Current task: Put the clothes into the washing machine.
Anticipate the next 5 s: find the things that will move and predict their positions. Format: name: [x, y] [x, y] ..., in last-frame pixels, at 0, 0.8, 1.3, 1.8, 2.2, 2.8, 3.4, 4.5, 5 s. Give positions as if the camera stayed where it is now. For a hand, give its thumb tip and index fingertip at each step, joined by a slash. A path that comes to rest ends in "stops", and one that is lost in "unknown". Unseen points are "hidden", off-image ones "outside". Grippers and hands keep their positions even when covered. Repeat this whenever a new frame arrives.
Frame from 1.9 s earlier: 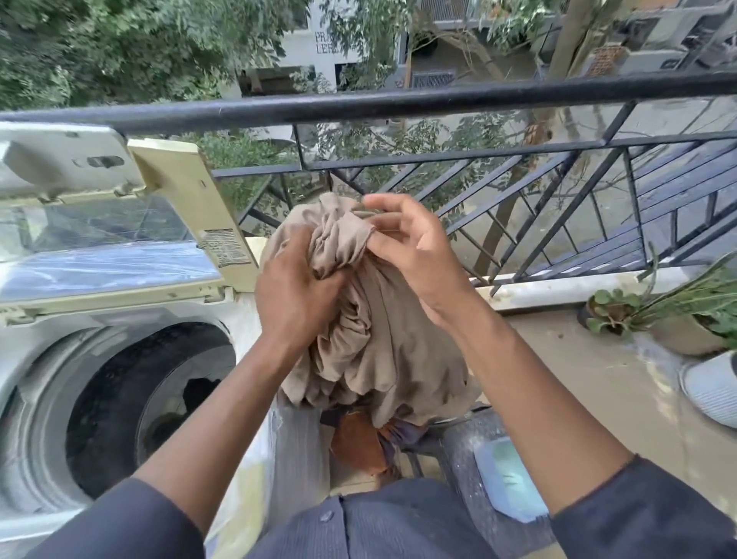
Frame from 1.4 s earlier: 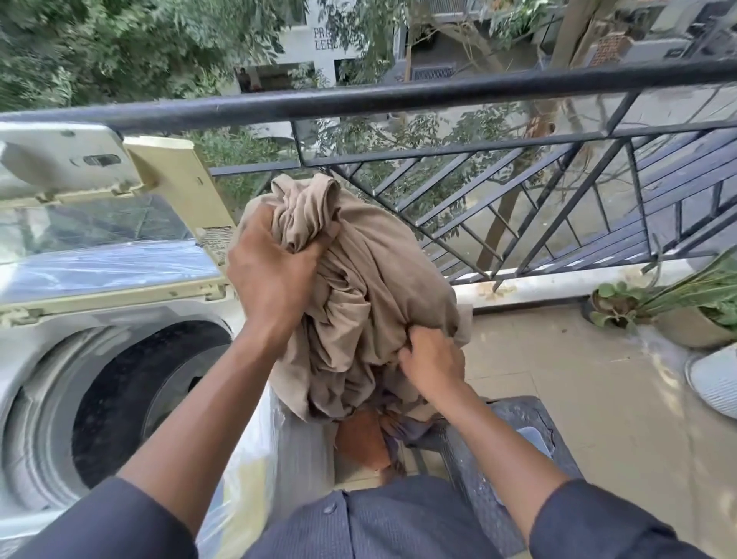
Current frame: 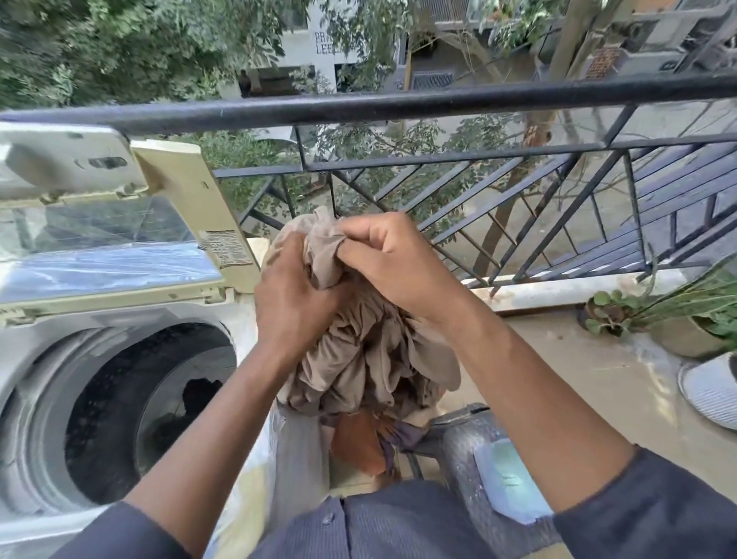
beige sheet: [359, 334] [352, 311] [370, 307] [368, 326] [372, 326] [360, 292] [362, 297] [360, 316] [354, 295]
left hand: [360, 277]/[325, 253] [323, 248]/[315, 228] [320, 256]/[331, 244] [357, 316]/[346, 224] [354, 265]/[329, 245] [329, 231]/[312, 221] [319, 244]/[300, 242] [373, 268]/[324, 236] [312, 233]/[295, 224]
right hand: [337, 247]/[327, 266] [442, 336]/[437, 329] [440, 259]/[411, 239] [373, 253]/[355, 253] [407, 269]/[378, 250] [424, 352]/[459, 302] [467, 259]/[451, 235] [361, 230]/[339, 241] [456, 297]/[452, 285]

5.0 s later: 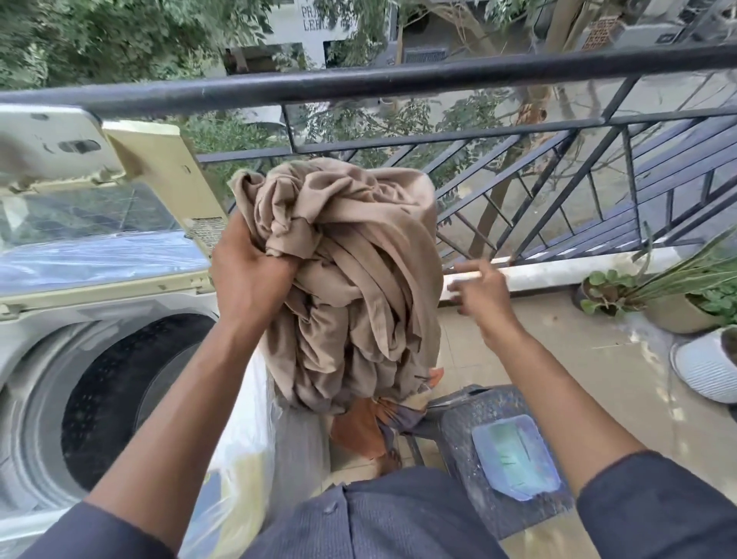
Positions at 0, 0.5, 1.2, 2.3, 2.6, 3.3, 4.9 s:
beige sheet: [348, 282] [346, 254] [363, 289] [351, 282] [355, 267] [350, 248] [349, 308]
left hand: [302, 218]/[284, 210] [287, 183]/[263, 166] [311, 252]/[278, 232] [348, 248]/[311, 216] [340, 232]/[299, 201] [318, 214]/[275, 181] [348, 297]/[296, 263]
right hand: [453, 281]/[449, 269] [389, 347]/[398, 342] [420, 269]/[403, 253] [393, 275]/[367, 252] [438, 328]/[448, 307] [421, 345]/[419, 343] [378, 301]/[363, 257]

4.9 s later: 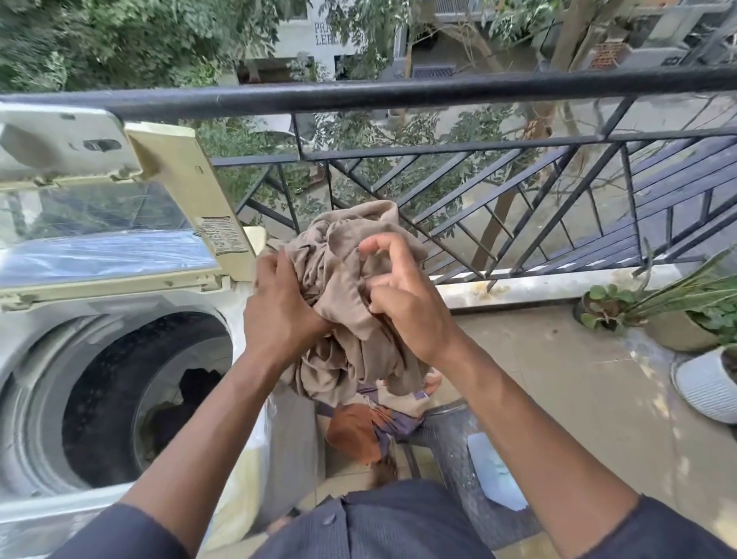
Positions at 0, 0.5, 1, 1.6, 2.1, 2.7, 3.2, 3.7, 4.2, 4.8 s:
beige sheet: [348, 305] [360, 291] [361, 292] [360, 295] [306, 289] [144, 337] [144, 365] [184, 396] [207, 400] [204, 401]
left hand: [347, 297]/[299, 263] [335, 275]/[298, 248] [328, 271]/[298, 250] [342, 313]/[308, 255] [244, 306]/[246, 292] outside/[17, 355] [10, 444]/outside [93, 431]/[102, 390] [140, 436]/[156, 406] [136, 427]/[162, 414]
right hand: [376, 298]/[362, 256] [459, 274]/[459, 273] [398, 315]/[375, 332] [376, 249]/[402, 235] [305, 273]/[364, 237] outside/[118, 314] [73, 372]/[118, 323] [170, 383]/[191, 348] [166, 423]/[183, 399] [175, 423]/[195, 393]

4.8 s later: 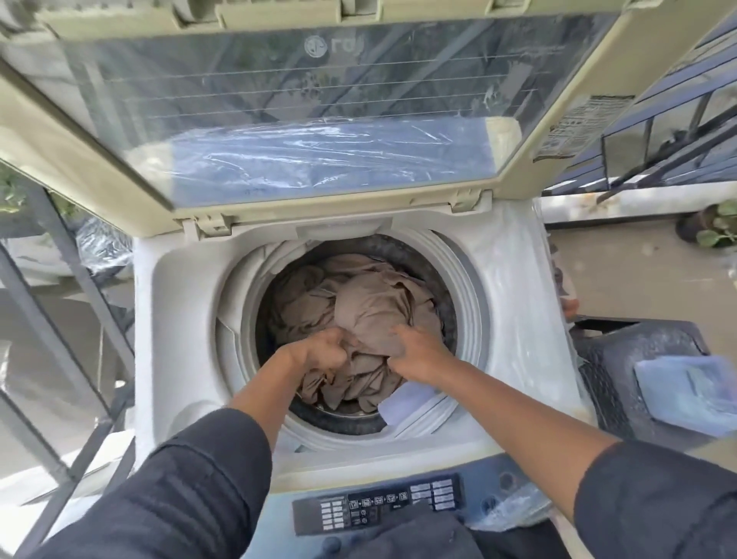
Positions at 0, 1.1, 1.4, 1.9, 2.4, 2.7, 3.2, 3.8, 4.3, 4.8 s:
beige sheet: [355, 328] [353, 347] [363, 313] [357, 337] [382, 359] [391, 341] stops
orange, purple and cream patterned sheet: [563, 288] [563, 288] [563, 288] [563, 288] [563, 288] [563, 288] [563, 288] [539, 274] [537, 276] [611, 259]
left hand: [340, 366]/[353, 351] [348, 362]/[338, 340] [316, 288]/[314, 264] [360, 400]/[352, 380] [401, 363]/[406, 339] [548, 351]/[545, 320] [643, 284]/[644, 273] [543, 318]/[522, 321] [539, 316]/[523, 314] [593, 307]/[565, 296]
right hand: [394, 365]/[392, 329] [400, 331]/[403, 326] [428, 276]/[419, 263] [424, 376]/[413, 369] [449, 352]/[434, 336] [573, 336]/[561, 322] [649, 304]/[639, 298] [572, 320]/[564, 310] [562, 316]/[572, 319] [634, 268]/[658, 273]

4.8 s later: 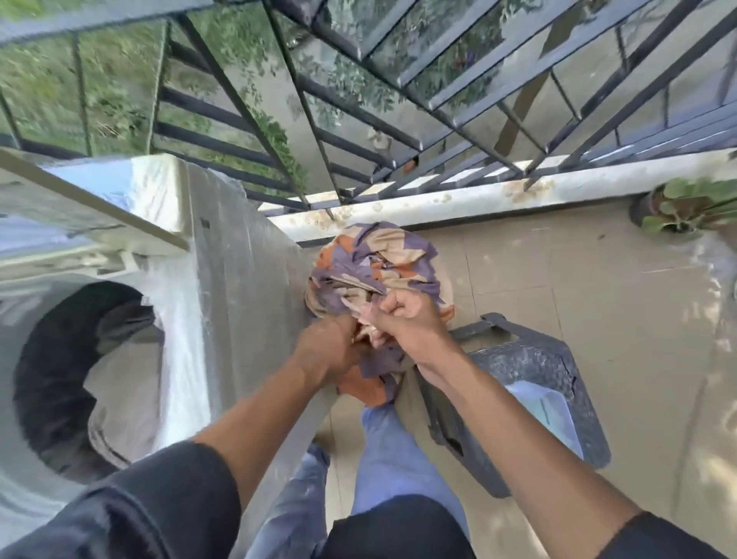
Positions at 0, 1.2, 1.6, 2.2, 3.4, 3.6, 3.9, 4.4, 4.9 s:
orange, purple and cream patterned sheet: [378, 294] [283, 350] [297, 370] [301, 382] [300, 341] [288, 358] [291, 388] [272, 347] [265, 289]
left hand: [369, 346]/[352, 331] [56, 247]/[78, 270] [236, 432]/[147, 238] [211, 362]/[236, 397] [204, 289]/[190, 301] [261, 351]/[224, 221] [280, 331]/[256, 322] [130, 302]/[197, 284] outside
right hand: [367, 313]/[383, 321] [448, 332]/[443, 324] [402, 280]/[390, 344] [296, 198]/[379, 269] [421, 310]/[392, 297] [369, 288]/[335, 278] [255, 298]/[276, 333] [332, 354]/[349, 291] [390, 335]/[389, 318]

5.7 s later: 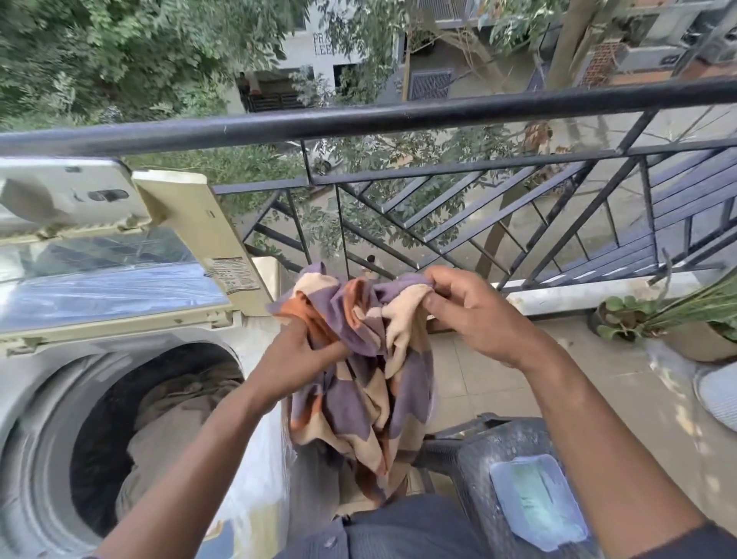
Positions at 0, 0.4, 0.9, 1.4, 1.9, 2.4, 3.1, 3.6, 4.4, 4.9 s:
orange, purple and cream patterned sheet: [363, 375] [364, 373] [349, 353] [339, 335] [362, 360] [370, 368] [355, 355] [357, 357] [368, 345] [377, 342]
left hand: [360, 347]/[344, 324] [387, 330]/[364, 298] [328, 281]/[337, 264] [316, 256]/[306, 225] [331, 313]/[323, 307] [375, 348]/[352, 314] [326, 288]/[333, 265] [336, 285]/[311, 247] [318, 287]/[293, 245] [309, 295]/[286, 258]
right hand: [417, 294]/[409, 301] [366, 289]/[359, 293] [403, 383]/[403, 352] [424, 374]/[415, 377] [431, 320]/[422, 316] [361, 277]/[349, 286] [361, 293]/[367, 285] [402, 316]/[386, 291] [493, 303]/[486, 309] [504, 243]/[527, 274]

